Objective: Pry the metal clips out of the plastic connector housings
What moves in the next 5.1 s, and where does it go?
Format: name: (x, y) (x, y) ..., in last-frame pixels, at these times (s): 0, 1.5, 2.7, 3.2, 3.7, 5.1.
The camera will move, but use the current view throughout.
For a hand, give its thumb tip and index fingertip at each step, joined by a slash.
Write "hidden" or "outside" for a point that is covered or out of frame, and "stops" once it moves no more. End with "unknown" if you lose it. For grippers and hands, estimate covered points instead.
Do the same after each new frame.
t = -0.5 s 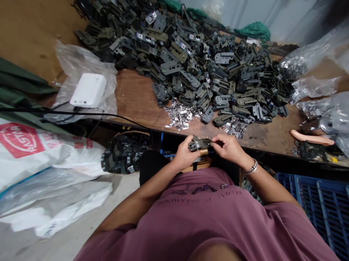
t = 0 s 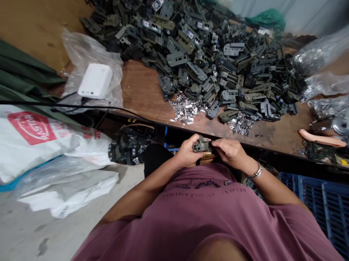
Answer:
dark plastic connector housing: (202, 146) (184, 143) (196, 141) (190, 138) hidden hidden
left hand: (209, 153)/(207, 144) (189, 140)/(191, 135) (200, 148)/(196, 142) (197, 139)/(194, 141) unknown
right hand: (218, 147)/(212, 146) (194, 125)/(193, 125) (202, 141)/(196, 141) (207, 145)/(204, 141) (209, 146)/(206, 144) unknown

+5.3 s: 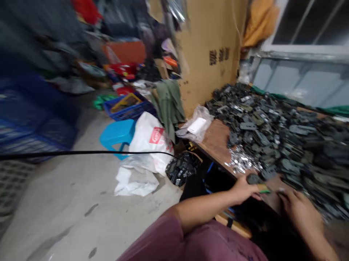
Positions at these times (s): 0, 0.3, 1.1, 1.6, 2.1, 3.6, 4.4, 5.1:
dark plastic connector housing: (257, 182) (251, 184) (257, 195) (257, 200) (252, 204) (230, 191) (232, 194) (240, 193)
left hand: (268, 189)/(262, 182) (261, 188)/(255, 186) (265, 207)/(255, 195) (263, 215)/(259, 200) (258, 218)/(255, 205) (238, 185)/(234, 184) (241, 188)/(236, 186) (247, 196)/(246, 188)

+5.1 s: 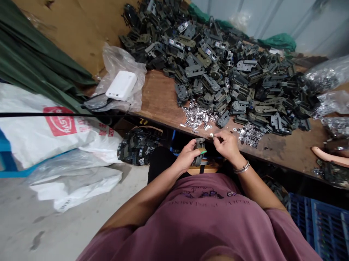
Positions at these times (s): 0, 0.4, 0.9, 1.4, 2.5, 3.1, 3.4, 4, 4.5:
dark plastic connector housing: (199, 150) (204, 149) (203, 147) (204, 147) (202, 153) (204, 158) (203, 157) (199, 154) (196, 162)
small silver metal clip: (212, 135) (207, 144) hidden hidden hidden hidden hidden hidden hidden
left hand: (206, 150)/(204, 143) (210, 154)/(210, 144) (209, 154)/(208, 145) (208, 155)/(207, 147) (209, 157)/(204, 156) (209, 160)/(207, 159) (210, 159)/(207, 153) (211, 158)/(206, 147) (199, 146)/(203, 150)
right hand: (215, 137)/(213, 138) (209, 147)/(208, 146) (209, 148)/(207, 147) (210, 148)/(207, 149) (211, 159)/(208, 157) (209, 161)/(206, 159) stops

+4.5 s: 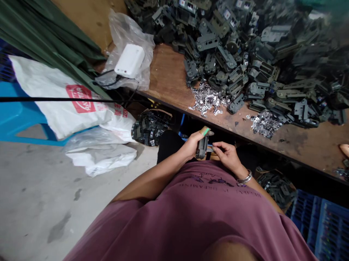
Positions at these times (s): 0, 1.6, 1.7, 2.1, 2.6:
peach-colored plastic tool: (345, 150) (345, 150) (345, 150) outside outside
left hand: (207, 131)/(211, 135) (206, 144)/(205, 144) (205, 145)/(204, 144) unknown
right hand: (214, 148)/(211, 146) outside outside unknown

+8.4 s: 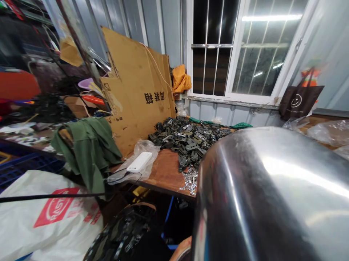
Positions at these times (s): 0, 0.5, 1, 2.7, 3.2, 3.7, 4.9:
stainless steel mug: hidden hidden (235, 202) (238, 213) (316, 184) hidden (316, 184)
round steel mug lid: hidden hidden (195, 257) (240, 205) (321, 175) hidden (321, 178)

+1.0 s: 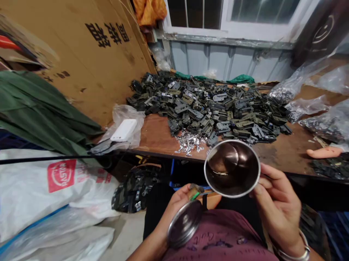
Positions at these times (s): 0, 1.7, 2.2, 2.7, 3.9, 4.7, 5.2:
dark plastic connector housing: hidden hidden hidden hidden (228, 204) (201, 185) (206, 180)
stainless steel mug: (232, 169) (233, 172) (314, 138) hidden (313, 138) stops
round steel mug lid: (185, 223) (236, 166) (323, 130) hidden (322, 132) stops
left hand: (198, 190)/(200, 191) (213, 186)/(212, 175) (215, 199)/(216, 200) (212, 191)/(212, 193) (236, 203)/(229, 200) (210, 191)/(205, 188) (217, 186)/(209, 181)
right hand: (253, 185)/(259, 165) (246, 177)/(244, 172) (323, 135)/(322, 136) unknown

